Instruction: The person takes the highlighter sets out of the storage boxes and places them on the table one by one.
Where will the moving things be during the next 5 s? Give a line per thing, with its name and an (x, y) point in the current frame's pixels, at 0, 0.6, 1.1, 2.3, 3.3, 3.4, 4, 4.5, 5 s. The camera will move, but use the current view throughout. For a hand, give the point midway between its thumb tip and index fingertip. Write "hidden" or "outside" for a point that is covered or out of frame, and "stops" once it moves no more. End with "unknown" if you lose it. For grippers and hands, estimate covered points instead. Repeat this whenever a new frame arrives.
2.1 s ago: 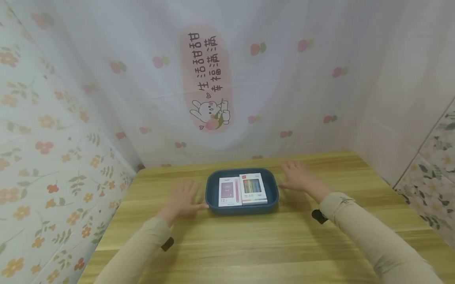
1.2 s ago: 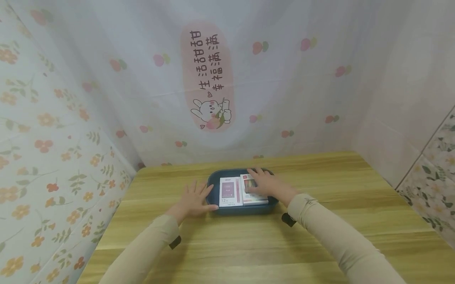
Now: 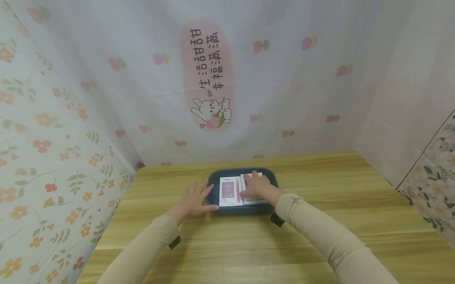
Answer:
multicolor highlighter box: (255, 189) (255, 188) (257, 183) (296, 201) (312, 209) (312, 209) (314, 219) (307, 228) (302, 235)
right hand: (245, 185) (245, 186) (250, 180) (288, 181) (304, 204) (304, 205) (304, 210) (298, 219) (294, 225)

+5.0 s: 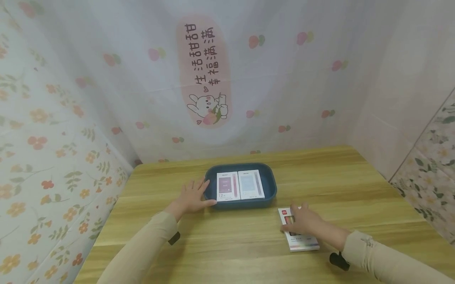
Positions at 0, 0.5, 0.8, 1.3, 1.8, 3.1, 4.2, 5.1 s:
right hand: (290, 218) (289, 212) (285, 196) (267, 179) (254, 175) (245, 179) (245, 178) (246, 173)

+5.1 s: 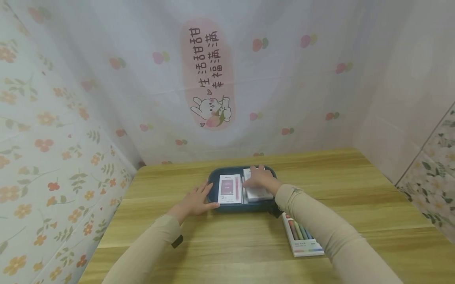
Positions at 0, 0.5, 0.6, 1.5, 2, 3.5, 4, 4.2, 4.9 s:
light blue highlighter box: (258, 184) (260, 182) (261, 182) (267, 191) (267, 205) (274, 248) (273, 247) (273, 246) (276, 243)
right hand: (250, 175) (251, 174) (253, 173) (257, 181) (256, 195) (263, 239) (261, 242) (260, 249) (262, 248)

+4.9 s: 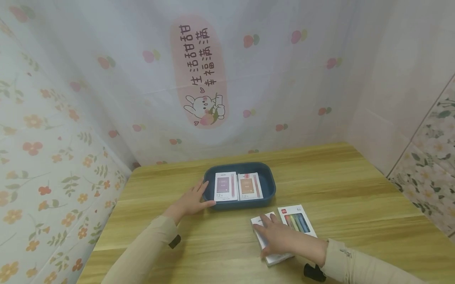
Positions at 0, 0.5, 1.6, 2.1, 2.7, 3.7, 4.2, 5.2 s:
right hand: (259, 243) (261, 234) (264, 229) (263, 197) (247, 170) (245, 185) stops

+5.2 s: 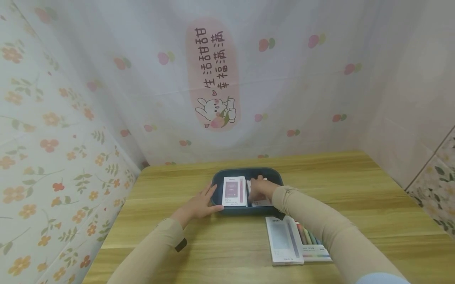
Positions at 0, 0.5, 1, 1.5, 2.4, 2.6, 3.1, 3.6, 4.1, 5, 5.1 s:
orange highlighter box: (259, 192) (260, 192) (262, 192) (263, 189) (262, 182) (261, 184) (252, 201) (247, 228) (244, 245) (244, 257) (244, 257)
right hand: (253, 191) (254, 191) (254, 189) (255, 183) (252, 174) (250, 175) (240, 193) (234, 220) (231, 239) (233, 260) (233, 259)

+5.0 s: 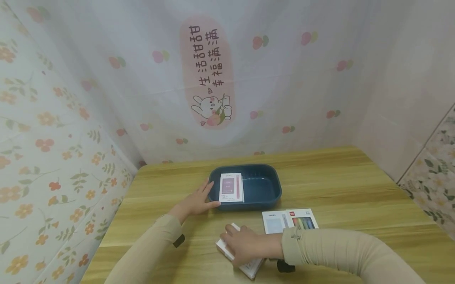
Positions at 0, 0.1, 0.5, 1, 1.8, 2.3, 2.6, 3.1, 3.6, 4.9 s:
orange highlighter box: (241, 251) (241, 251) (241, 251) (241, 250) (245, 241) (253, 236) stops
right hand: (230, 254) (230, 254) (235, 259) (243, 264) (238, 256) (241, 249) (243, 249) (247, 246) (255, 194) (271, 183)

